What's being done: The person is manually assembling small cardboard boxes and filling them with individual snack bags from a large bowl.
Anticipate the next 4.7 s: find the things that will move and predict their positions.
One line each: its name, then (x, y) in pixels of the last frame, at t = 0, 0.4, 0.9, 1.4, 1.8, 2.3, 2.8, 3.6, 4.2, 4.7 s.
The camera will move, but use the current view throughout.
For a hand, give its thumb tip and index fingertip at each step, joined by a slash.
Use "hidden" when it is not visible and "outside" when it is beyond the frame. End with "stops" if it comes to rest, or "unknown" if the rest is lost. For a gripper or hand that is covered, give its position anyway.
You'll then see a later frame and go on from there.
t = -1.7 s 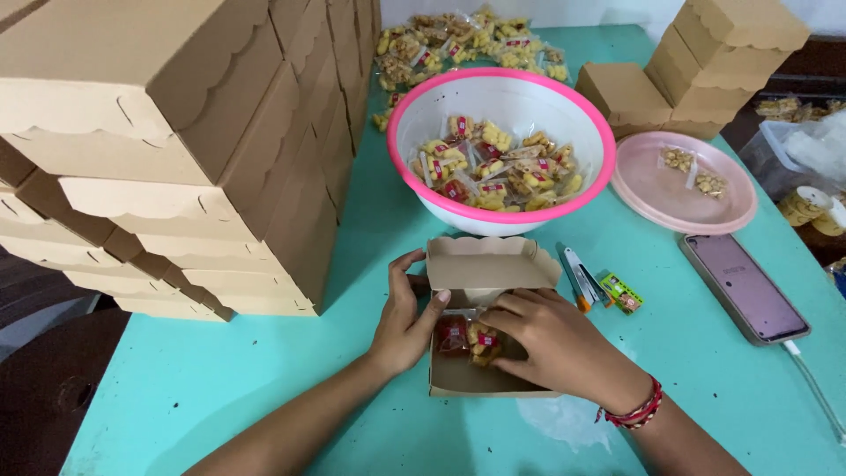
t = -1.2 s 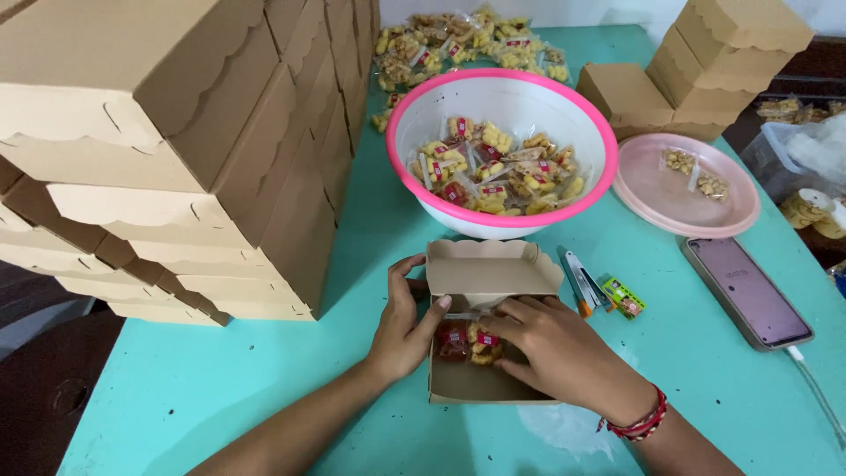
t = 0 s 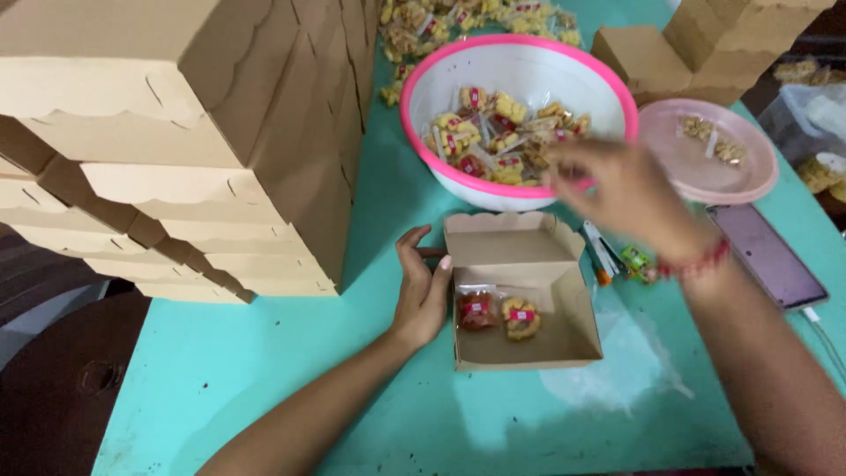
bag of yellow snacks: (509, 107) (509, 107) (499, 99) (540, 122) (525, 242) (511, 286) (509, 278) (509, 277) (502, 284) (505, 287)
left hand: (443, 260)/(430, 229) (442, 260)/(427, 230) (449, 263)/(431, 234) (445, 262)/(431, 233) (473, 283)/(458, 243) (502, 308)/(499, 275) (502, 306)/(488, 272) (502, 302)/(488, 283) (487, 286)/(479, 283) (491, 291)/(479, 289)
right hand: (551, 182)/(552, 172) (520, 119)/(492, 99) (526, 126)/(523, 138) (550, 130)/(567, 117) (540, 249)/(536, 198) (518, 287)/(518, 216) (527, 260)/(524, 252) (530, 263)/(522, 252) (513, 290)/(515, 285) (512, 294)/(513, 284)

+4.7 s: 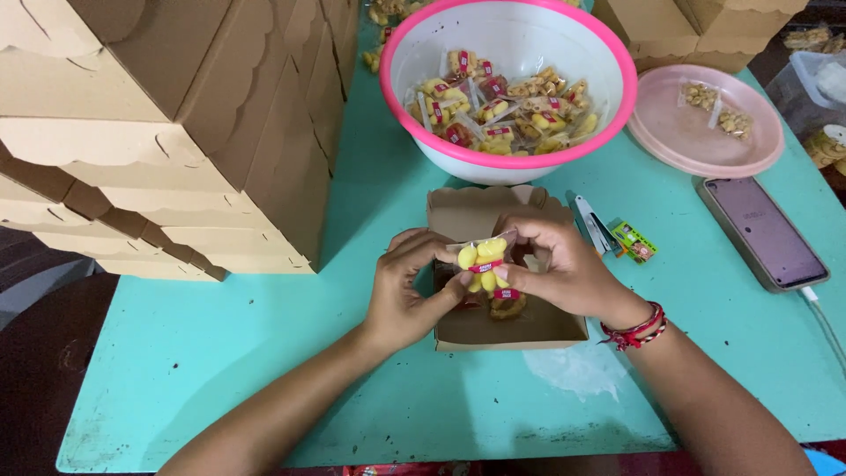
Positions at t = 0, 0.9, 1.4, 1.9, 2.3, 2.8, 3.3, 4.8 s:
bag of yellow snacks: (484, 264) (477, 265) (475, 259) (471, 264) (470, 263) (471, 263) (468, 260) (529, 294)
left hand: (470, 269)/(457, 267) (464, 267)/(454, 271) (457, 258)/(453, 264) (473, 270)/(455, 265) (474, 264)/(460, 265) (474, 264)/(454, 266) (475, 264)/(451, 260) (424, 224)/(412, 208)
right hand: (493, 272)/(494, 262) (485, 274)/(486, 269) (486, 270)/(488, 265) (479, 273)/(491, 275) (481, 272)/(491, 273) (483, 267)/(485, 255) (469, 282)/(467, 226) (542, 323)/(528, 269)

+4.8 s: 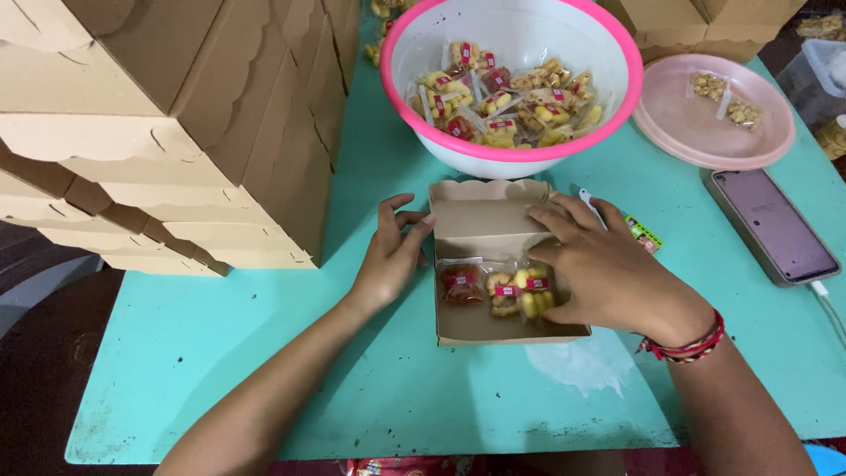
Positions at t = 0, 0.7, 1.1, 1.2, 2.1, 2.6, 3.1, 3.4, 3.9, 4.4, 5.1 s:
brown cardboard box: (508, 264) (508, 264) (510, 272) (513, 277) (492, 288) (489, 238) (491, 255) stops
bag of golden-brown snacks: (502, 292) (503, 286) (508, 300) (508, 300) (498, 336) (485, 266) (484, 264) hidden hidden hidden hidden
bag of yellow snacks: (534, 288) (537, 290) (539, 291) (539, 291) (530, 323) (517, 259) (515, 256) hidden hidden hidden hidden
bag of red snacks: (460, 282) (460, 282) (460, 282) (460, 282) (454, 356) (447, 274) (446, 275) hidden hidden hidden hidden
left hand: (428, 218)/(415, 202) (428, 219)/(416, 202) (433, 227)/(406, 204) (431, 234)/(406, 208) (423, 263)/(428, 229) (411, 199)/(405, 180) (384, 215)/(414, 201) (405, 228)/(426, 184) (445, 294)/(447, 199) (446, 305)/(451, 202) (446, 306)/(453, 204)
right hand: (547, 318)/(533, 263) (527, 307)/(500, 273) (537, 223)/(558, 204) (563, 189)/(591, 182) (567, 251)/(528, 217) (561, 222)/(546, 173) (576, 210)/(554, 192) (582, 217)/(537, 190) (555, 290)/(511, 202) stops

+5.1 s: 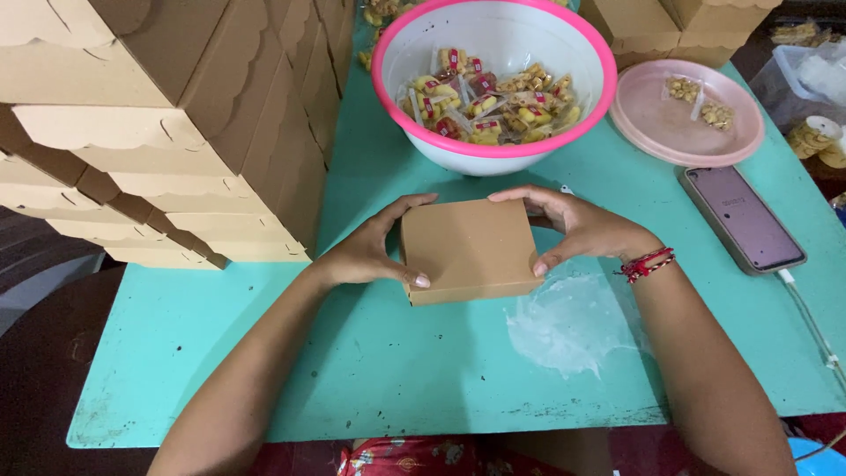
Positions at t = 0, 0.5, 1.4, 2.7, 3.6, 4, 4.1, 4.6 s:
brown cardboard box: (471, 251) (470, 251) (471, 251) (474, 248) (465, 225) outside outside outside
left hand: (430, 293)/(437, 199) (430, 293)/(438, 200) (431, 294)/(438, 200) (421, 310)/(416, 178) (343, 387)/(233, 152) outside outside outside
right hand: (528, 280)/(490, 199) (529, 280)/(491, 198) (529, 281)/(491, 199) (534, 277)/(496, 197) (605, 175)/(552, 175) (585, 203)/(504, 195) (581, 205)/(506, 193) (570, 225)/(501, 202)

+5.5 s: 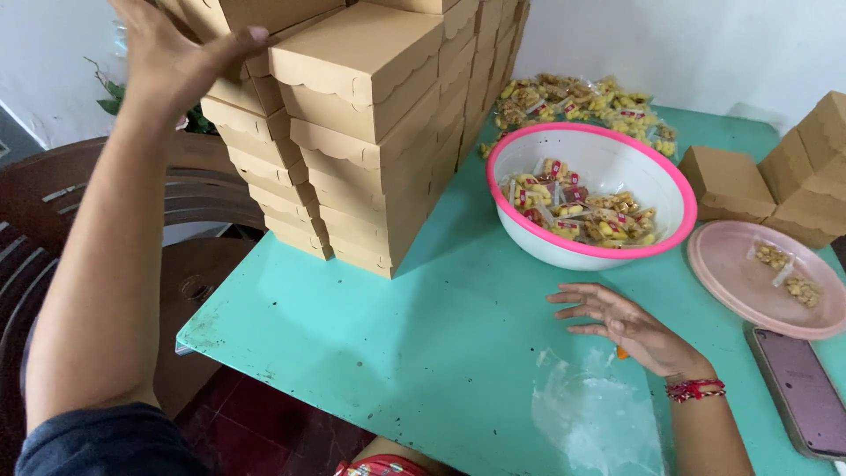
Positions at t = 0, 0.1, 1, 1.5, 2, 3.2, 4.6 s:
brown cardboard box: (245, 16) (240, 17) outside stops
brown cardboard box: (726, 184) (726, 184) (726, 184) (726, 184) (722, 168) (714, 124) (554, 359)
left hand: (262, 31)/outside (261, 34)/outside (359, 274)/(320, 172) (520, 370)/(549, 324) (524, 349)/(545, 317) (507, 340)/(513, 273) (463, 404)/(496, 282)
right hand: (611, 320)/(559, 287) (610, 321)/(558, 288) (612, 324)/(562, 289) (819, 207)/(809, 200) (691, 196)/(725, 188) (763, 177)/(787, 153) (621, 289)/(607, 296)

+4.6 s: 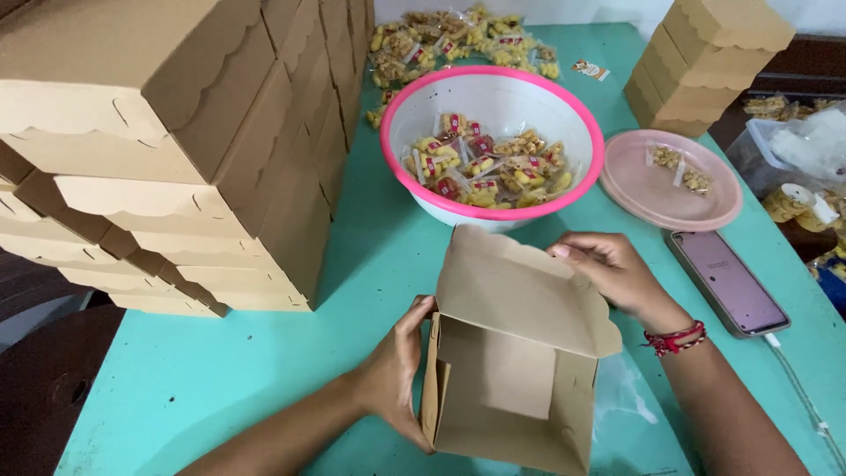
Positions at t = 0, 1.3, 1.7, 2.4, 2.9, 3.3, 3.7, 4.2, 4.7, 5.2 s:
brown cardboard box: (516, 354) (484, 304) (484, 304) (490, 306) stops
left hand: (437, 450)/(430, 294) (435, 403)/(423, 250) (441, 407)/(436, 264) (436, 400)/(440, 262) (441, 389)/(451, 262) (440, 390)/(449, 266) (442, 387)/(450, 263) (441, 397)/(436, 262) (429, 406)/(420, 252) (438, 376)/(414, 251)
right hand: (556, 249)/(543, 257) (550, 243)/(547, 263) (538, 267)/(537, 261) (456, 342)/(445, 339) (442, 338)/(423, 330) (448, 345)/(419, 338) (442, 340)/(432, 342) (480, 268)/(462, 263) (507, 167)/(472, 146) (495, 172)/(482, 163)

